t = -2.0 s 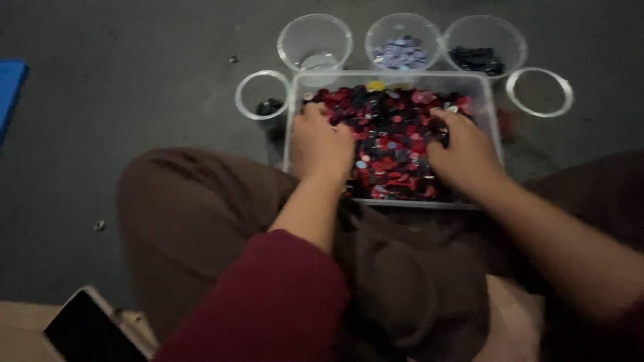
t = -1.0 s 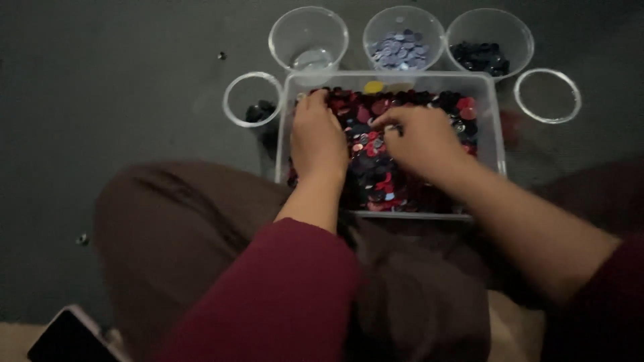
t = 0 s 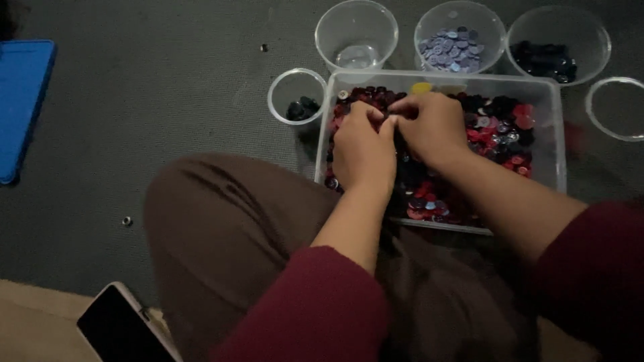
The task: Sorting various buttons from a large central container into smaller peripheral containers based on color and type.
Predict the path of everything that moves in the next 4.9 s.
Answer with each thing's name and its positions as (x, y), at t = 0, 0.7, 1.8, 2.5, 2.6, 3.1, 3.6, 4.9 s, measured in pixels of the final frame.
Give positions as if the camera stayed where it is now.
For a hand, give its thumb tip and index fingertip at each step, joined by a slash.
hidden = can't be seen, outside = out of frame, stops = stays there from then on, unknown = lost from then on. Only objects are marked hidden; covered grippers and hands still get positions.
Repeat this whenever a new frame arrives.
left hand: (389, 124)/(378, 124) (286, 113)/(281, 115) (367, 131)/(358, 108) (395, 163)/(381, 132) (385, 155)/(371, 134) (378, 155)/(370, 132) (373, 150)/(366, 138) (456, 149)/(460, 145)
right hand: (399, 120)/(394, 109) (348, 117)/(349, 113) (432, 147)/(412, 138) (340, 112)/(318, 64) (319, 130)/(271, 98) (446, 157)/(460, 130) (433, 202)/(409, 185) (525, 185)/(505, 157)

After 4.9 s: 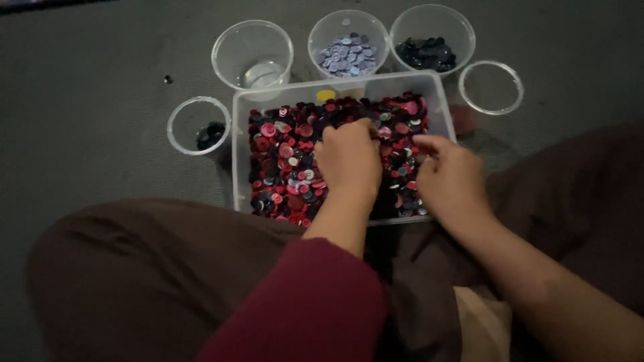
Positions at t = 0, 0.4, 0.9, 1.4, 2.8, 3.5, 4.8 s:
left hand: (372, 143)/(375, 139) (228, 106)/(223, 105) (322, 204)/(319, 199) (275, 157)/(270, 152) (338, 137)/(328, 132) (251, 110)/(249, 115) (345, 197)/(344, 191)
right hand: (432, 167)/(413, 144) (434, 171)/(418, 150) (380, 203)/(357, 209) (430, 152)/(408, 136) (400, 169)/(372, 158) (361, 193)/(346, 181) (365, 184)/(360, 190)

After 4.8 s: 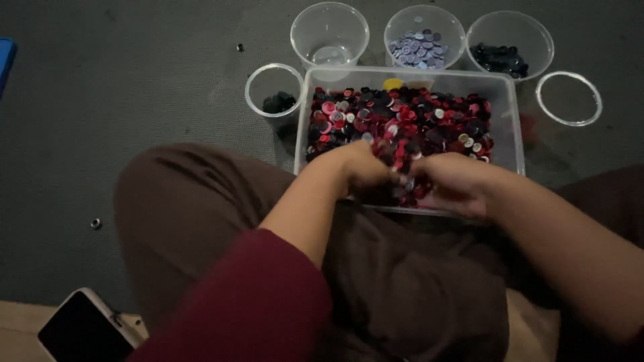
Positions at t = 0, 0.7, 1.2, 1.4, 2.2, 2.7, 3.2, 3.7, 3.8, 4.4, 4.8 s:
left hand: (397, 183)/(394, 178) (328, 119)/(337, 109) (333, 131)/(343, 116) (343, 159)/(357, 150) (370, 138)/(377, 121) (352, 157)/(345, 148) (332, 130)/(337, 120) (369, 180)/(374, 162) (368, 180)/(374, 164) (373, 152)/(368, 145) (264, 91)/(259, 86)
right hand: (417, 174)/(409, 180) (473, 134)/(459, 121) (419, 166)/(409, 123) (432, 189)/(405, 175) (398, 178)/(382, 150) (473, 164)/(447, 150) (424, 205)/(417, 172) (456, 172)/(444, 157) (461, 172)/(449, 159) (470, 169)/(458, 158) (393, 179)/(379, 166)

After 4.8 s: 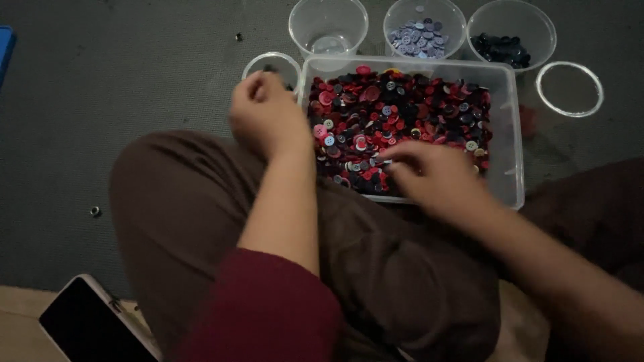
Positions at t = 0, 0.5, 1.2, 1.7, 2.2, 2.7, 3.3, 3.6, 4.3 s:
dark round button: (269, 69) (263, 85) (256, 107) stops
left hand: (271, 81)/(266, 76) (305, 75)/(319, 85) (333, 141)/(338, 143) (334, 140)/(341, 137) (363, 151)/(374, 150) (341, 135)/(341, 126) (359, 138)/(351, 125) (360, 141)/(347, 136) (363, 136)/(366, 131)
right hand: (399, 173)/(385, 159) (409, 152)/(395, 133) (422, 161)/(411, 141) (394, 155)/(389, 145) (424, 113)/(411, 89) (403, 154)/(387, 137) (384, 135)/(375, 123) (383, 140)/(373, 128) (415, 154)/(407, 142)

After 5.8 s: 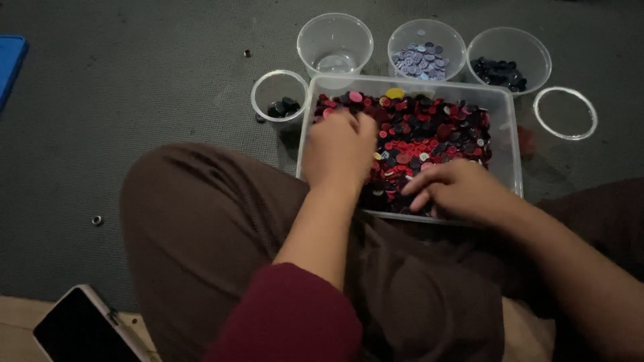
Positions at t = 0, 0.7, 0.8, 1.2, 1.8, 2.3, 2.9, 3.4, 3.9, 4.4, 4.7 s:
left hand: (362, 119)/(363, 138) (354, 119)/(345, 105) (356, 120)/(349, 103) (371, 127)/(342, 96) (425, 190)/(431, 178) (349, 158)/(337, 142) (345, 147)/(342, 128) (365, 143)/(363, 128) (397, 154)/(399, 148) (586, 90)/(558, 85) (385, 116)/(381, 104)
right hand: (437, 190)/(408, 190) (490, 142)/(474, 117) (484, 139)/(468, 110) (397, 197)/(363, 175) (470, 152)/(448, 132) (454, 171)/(436, 150) (436, 150)/(423, 139) (420, 145)/(421, 142) (485, 137)/(479, 133) (625, 109)/(633, 93) (523, 127)/(521, 112)

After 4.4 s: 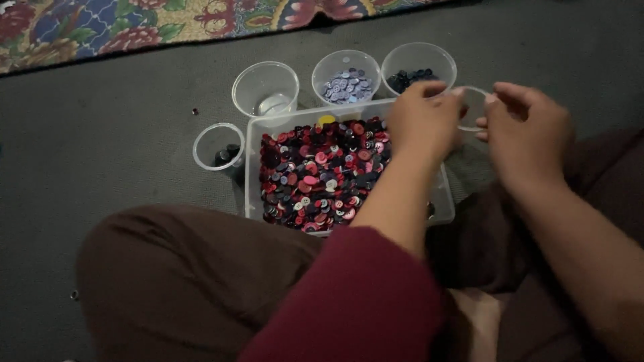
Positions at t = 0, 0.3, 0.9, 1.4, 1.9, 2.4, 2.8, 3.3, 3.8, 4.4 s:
dark round button: hidden hidden hidden hidden hidden hidden (340, 176) (198, 146) hidden hidden
left hand: (456, 95)/(441, 92) (307, 146)/(301, 135) (300, 180)/(310, 175) (298, 185)/(293, 175) (286, 175)/(286, 172) (286, 173)/(282, 168) (323, 182)/(330, 175) (195, 157)/(195, 155) (308, 192)/(291, 182) (343, 233)/(310, 199)
right hand: (494, 104)/(500, 88) (416, 136)/(411, 123) (338, 181)/(329, 164) (373, 179)/(367, 170) (381, 179)/(372, 167) (353, 182)/(352, 175) (341, 192)/(343, 178) (366, 196)/(357, 183) (343, 215)/(339, 193) (331, 228)/(356, 204)

